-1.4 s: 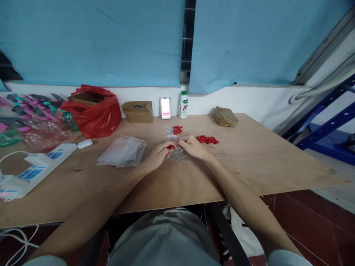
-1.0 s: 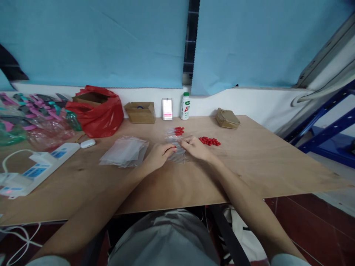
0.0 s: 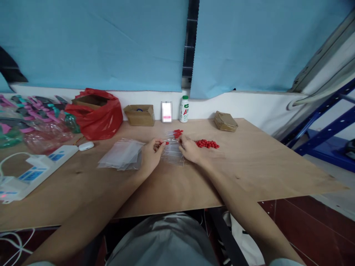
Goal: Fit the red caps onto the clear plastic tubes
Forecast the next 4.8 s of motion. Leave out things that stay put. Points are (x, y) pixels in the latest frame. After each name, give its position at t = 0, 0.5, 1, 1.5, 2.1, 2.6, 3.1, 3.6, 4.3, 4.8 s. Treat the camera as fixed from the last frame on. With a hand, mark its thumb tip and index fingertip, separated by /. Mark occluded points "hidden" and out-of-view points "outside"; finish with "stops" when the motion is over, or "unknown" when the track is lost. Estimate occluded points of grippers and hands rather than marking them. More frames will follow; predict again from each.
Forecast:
red cap: (167, 143) (167, 143) (169, 144) (170, 146) (194, 135) hidden hidden hidden (172, 140) (174, 147)
left hand: (165, 143)/(163, 144) (165, 145)/(163, 145) (167, 146)/(165, 146) (168, 146)/(166, 146) (164, 144)/(166, 146) (163, 145)/(165, 146) (163, 145)/(165, 146) (161, 145)/(164, 146) (165, 144)/(167, 140) (169, 151)/(170, 152)
right hand: (180, 145)/(177, 142) (178, 148)/(173, 146) (180, 147)/(173, 145) (177, 147)/(172, 142) (192, 137)/(189, 136) (191, 142)/(188, 142) (187, 137)/(184, 135) (182, 130)/(180, 131) (177, 138)/(174, 139) (173, 150)/(172, 150)

